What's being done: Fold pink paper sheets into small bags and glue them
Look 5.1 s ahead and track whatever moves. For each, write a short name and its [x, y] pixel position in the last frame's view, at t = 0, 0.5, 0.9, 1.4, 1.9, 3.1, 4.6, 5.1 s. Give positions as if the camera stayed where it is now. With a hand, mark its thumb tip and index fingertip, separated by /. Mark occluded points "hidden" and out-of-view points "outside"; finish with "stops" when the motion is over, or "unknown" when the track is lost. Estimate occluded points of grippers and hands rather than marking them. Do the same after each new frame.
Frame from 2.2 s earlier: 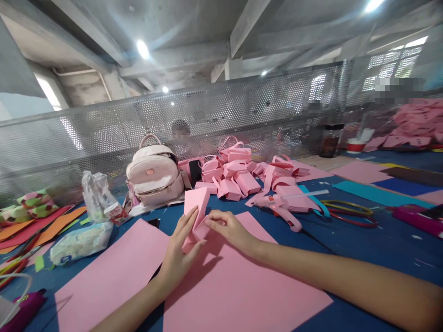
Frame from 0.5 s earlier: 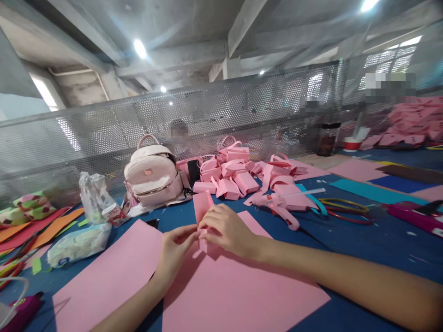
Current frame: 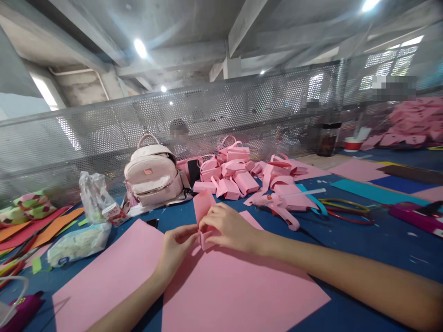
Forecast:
folded pink paper bag: [206, 216] [208, 210] [201, 223] [201, 221] [200, 222] [180, 220] [193, 224] [193, 222]
left hand: [201, 232]/[202, 227] [205, 240]/[203, 221] [198, 234]/[201, 219] [191, 231]/[188, 213] [211, 259]/[223, 238] [186, 233]/[183, 219] [184, 228]/[200, 225] [182, 228]/[199, 226]
right hand: [205, 237]/[203, 233] [204, 228]/[204, 229] [206, 216]/[200, 214] [208, 212]/[207, 216] [214, 211]/[214, 215] [201, 240]/[190, 222] [209, 208]/[209, 210] [206, 218]/[202, 206]

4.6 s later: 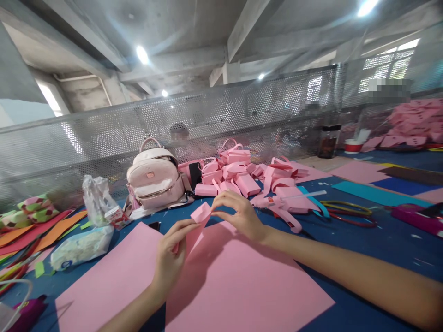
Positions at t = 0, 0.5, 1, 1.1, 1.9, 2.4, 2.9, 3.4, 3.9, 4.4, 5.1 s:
folded pink paper bag: [195, 226] [196, 225] [197, 226] [198, 225] [200, 220] [210, 231] [211, 224] [207, 223] stops
pink hot glue gun: [277, 207] [277, 207] [277, 207] [277, 207] [277, 207] [278, 206] [268, 215] [237, 221] [229, 215] [229, 215] [231, 212]
left hand: [186, 230]/[202, 227] [185, 230]/[201, 228] [186, 233]/[192, 221] [187, 236]/[196, 224] [190, 240]/[210, 231] [209, 277]/[219, 246] [213, 253]/[221, 231] [210, 252]/[217, 229] [205, 251]/[213, 224] stops
right hand: [211, 210]/[211, 212] [208, 220]/[204, 208] [210, 214]/[206, 204] [211, 214]/[205, 203] [253, 230]/[247, 232] [281, 218]/[279, 210] [274, 221]/[274, 229] [242, 233]/[236, 234] [237, 232]/[225, 233] [238, 231]/[226, 231] [240, 227]/[226, 225]

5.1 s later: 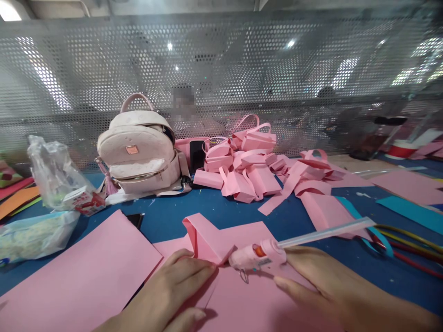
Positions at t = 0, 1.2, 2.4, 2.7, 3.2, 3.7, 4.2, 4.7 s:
pink hot glue gun: [264, 255] [276, 269] [283, 283] [278, 286] [282, 281] [282, 268] [281, 271] [289, 257]
left hand: [202, 314]/[221, 266] [208, 314]/[223, 263] [184, 285]/[199, 254] stops
right hand: [271, 278]/[242, 259] [286, 285]/[272, 274] [289, 312]/[250, 272] [290, 317]/[255, 273] [289, 310]/[253, 274] [291, 294]/[265, 268] [291, 285]/[293, 291] [299, 285]/[273, 267]

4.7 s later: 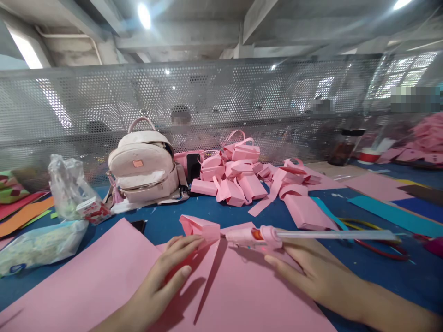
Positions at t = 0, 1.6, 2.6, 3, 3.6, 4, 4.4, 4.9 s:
folded pink paper bag: hidden [204, 244] [205, 253] [205, 248] [209, 245] [212, 245] [224, 258] [226, 260]
pink hot glue gun: [262, 238] [290, 221] stops
right hand: [267, 255]/[252, 249] [306, 263]/[323, 275] [224, 254]/[226, 256] [225, 253]/[231, 254] [225, 248]/[228, 249] [225, 252]/[227, 251] [224, 263]/[227, 262] [225, 267]/[227, 267]

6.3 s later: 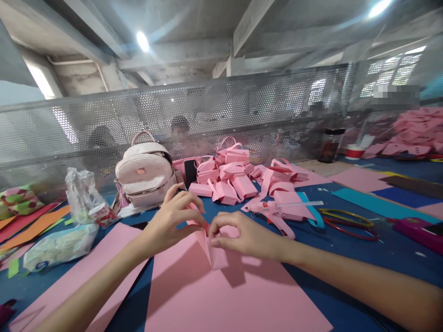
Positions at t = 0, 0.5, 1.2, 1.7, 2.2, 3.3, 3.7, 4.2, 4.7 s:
folded pink paper bag: [210, 240] [209, 240] [210, 242] [209, 240] [211, 217] [206, 229] [200, 236] [198, 238] [202, 236]
left hand: [204, 221]/[205, 228] [203, 221]/[204, 227] [204, 223]/[204, 229] [205, 221]/[207, 226] [199, 212]/[203, 206] [192, 245]/[187, 227] [194, 252]/[191, 237] [199, 256]/[193, 240] [202, 257]/[197, 239]
right hand: [209, 243]/[210, 244] [211, 242]/[210, 242] [211, 242]/[210, 243] [209, 238]/[209, 239] [212, 219]/[215, 222] [213, 245]/[209, 245] [212, 230]/[209, 235] [205, 244]/[208, 241] [206, 236]/[209, 240]

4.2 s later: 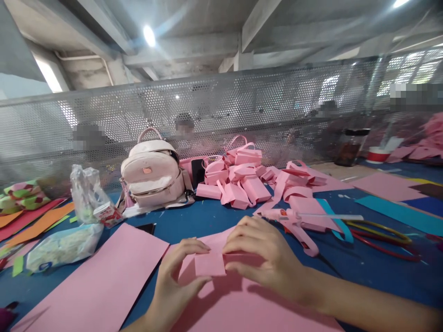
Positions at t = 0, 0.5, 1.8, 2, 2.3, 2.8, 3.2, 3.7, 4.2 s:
folded pink paper bag: [213, 254] [218, 250] [220, 238] [221, 239] [222, 247] [220, 250] [220, 248] stops
left hand: [214, 274]/[207, 254] [217, 276]/[211, 254] [203, 250]/[202, 220] [206, 253]/[210, 240] [204, 262]/[204, 264] [204, 269]/[204, 275] [206, 268]/[209, 276] [203, 262]/[202, 272] [202, 257]/[210, 260]
right hand: [223, 263]/[226, 259] [223, 251]/[227, 257] [231, 249]/[227, 252] [231, 248]/[227, 253] [232, 255]/[229, 259] [231, 262]/[228, 267] [231, 264]/[228, 268] [231, 263]/[229, 267] [229, 254]/[229, 258]

